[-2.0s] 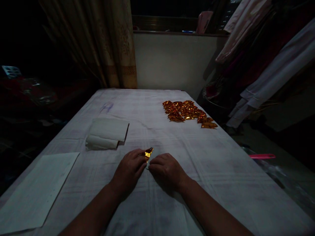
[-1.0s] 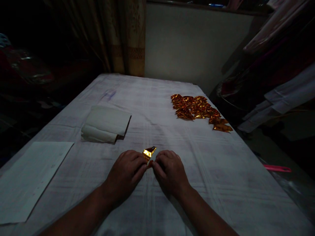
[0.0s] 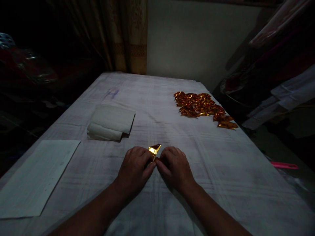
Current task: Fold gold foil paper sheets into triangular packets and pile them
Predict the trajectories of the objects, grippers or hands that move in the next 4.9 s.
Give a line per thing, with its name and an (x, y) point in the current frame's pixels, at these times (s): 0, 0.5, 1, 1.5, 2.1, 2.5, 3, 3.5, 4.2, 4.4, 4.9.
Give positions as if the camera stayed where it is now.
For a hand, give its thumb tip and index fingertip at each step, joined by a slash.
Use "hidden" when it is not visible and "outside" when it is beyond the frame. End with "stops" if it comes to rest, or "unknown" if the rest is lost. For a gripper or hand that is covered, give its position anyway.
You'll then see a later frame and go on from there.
left hand: (154, 163)/(153, 163) (153, 163)/(155, 163) (154, 164)/(159, 160) (153, 163)/(159, 160) (151, 163)/(158, 159) (148, 157)/(149, 158) (156, 166)/(160, 163) (155, 166)/(161, 164) (155, 167)/(163, 160) (154, 167)/(163, 161) (153, 166)/(161, 159)
right hand: (159, 159)/(162, 162) (164, 159)/(163, 160) (164, 159)/(162, 161) (165, 159)/(163, 160) (167, 159)/(163, 160) (178, 157)/(170, 152) (169, 161)/(163, 155) (163, 157)/(160, 156) (163, 155)/(164, 157) (163, 154)/(164, 156) (166, 159)/(159, 156)

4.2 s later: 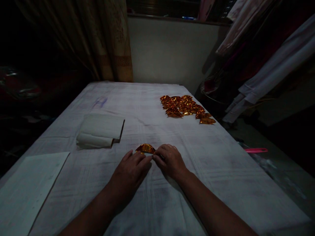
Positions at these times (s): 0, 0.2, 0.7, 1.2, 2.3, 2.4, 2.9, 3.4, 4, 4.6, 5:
left hand: (147, 167)/(154, 160) (146, 168)/(154, 160) (145, 167)/(152, 159) (145, 167)/(152, 158) (144, 170)/(150, 163) (144, 170)/(150, 164) (144, 170)/(150, 166) (136, 158)/(140, 154) (139, 161)/(142, 157) (139, 161)/(142, 158) (138, 160)/(137, 162)
right hand: (154, 156)/(155, 157) (154, 155)/(155, 157) (157, 159)/(151, 157) (155, 161)/(149, 159) (159, 161)/(153, 159) (159, 159)/(154, 158) (156, 160)/(150, 154) (154, 158)/(149, 153) (151, 158)/(147, 157) (148, 163)/(143, 159) (150, 158)/(147, 158)

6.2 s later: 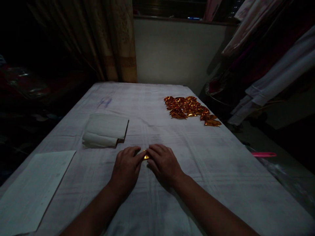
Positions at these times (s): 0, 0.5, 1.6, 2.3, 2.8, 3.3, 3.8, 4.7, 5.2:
folded gold foil packet: (147, 155) (147, 154) (148, 158) (147, 156) (154, 156) (151, 156) (150, 155) (153, 155) (149, 131)
left hand: (139, 159)/(147, 152) (138, 158)/(145, 152) (142, 154)/(144, 156) (145, 166)/(149, 158) (153, 166)/(156, 157) (145, 172)/(148, 159) (147, 168)/(152, 159) (149, 158)/(147, 157) (145, 131)/(145, 134)
right hand: (148, 160)/(146, 152) (152, 169)/(151, 152) (154, 150)/(154, 152) (151, 162)/(146, 152) (159, 161)/(157, 149) (159, 161)/(157, 149) (156, 170)/(150, 160) (159, 156)/(159, 153) (155, 132)/(154, 133)

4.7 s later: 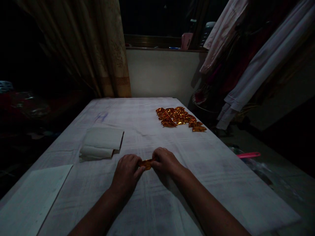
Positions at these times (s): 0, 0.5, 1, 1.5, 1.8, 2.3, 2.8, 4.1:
folded gold foil packet: (147, 164) (143, 141) (143, 140) (143, 139) (142, 140) (143, 140) (143, 140) (146, 139)
left hand: (144, 167)/(142, 166) (138, 141)/(139, 144) (140, 142)/(140, 142) (137, 144)/(138, 141) (136, 142)/(137, 141) (137, 142)/(138, 142) (137, 141)/(139, 142) (139, 141)/(140, 143)
right hand: (153, 164)/(152, 161) (148, 141)/(147, 142) (149, 142)/(145, 141) (148, 142)/(145, 138) (148, 142)/(145, 141) (149, 141)/(146, 140) (148, 141)/(145, 141) (153, 138)/(151, 140)

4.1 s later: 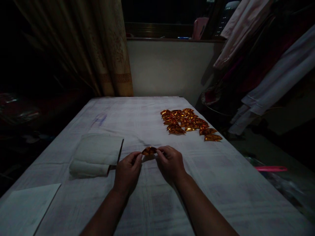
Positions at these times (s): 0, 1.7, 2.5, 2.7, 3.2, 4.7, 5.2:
folded gold foil packet: (149, 152) (214, 139) stops
gold foil sheet with pale backing: hidden hidden hidden hidden (99, 151) (148, 177) (150, 175)
left hand: (141, 155)/(142, 155) (140, 154)/(141, 158) (140, 155)/(142, 158) (140, 155)/(142, 159) (120, 156)/(111, 141) (133, 166)/(135, 154) (137, 159)/(140, 150)

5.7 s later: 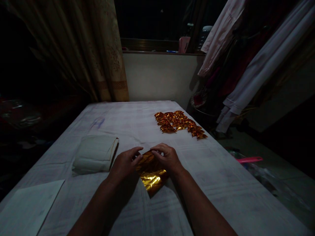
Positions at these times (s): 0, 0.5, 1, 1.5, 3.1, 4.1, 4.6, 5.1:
gold foil sheet with pale backing: (151, 173) (155, 163) (152, 157) (153, 159) (151, 160) (147, 161) (146, 162) (146, 164)
left hand: (140, 156)/(143, 149) (144, 164)/(146, 159) (138, 154)/(136, 145) (142, 155)/(139, 141) (153, 172)/(154, 165) (139, 158)/(140, 161) (139, 161)/(141, 155) (139, 162)/(141, 159)
right hand: (152, 151)/(149, 150) (162, 146)/(160, 148) (162, 140)/(160, 143) (161, 142)/(161, 144) (161, 155)/(157, 150) (154, 158)/(150, 156) (151, 158)/(152, 155) (152, 159)/(149, 157)

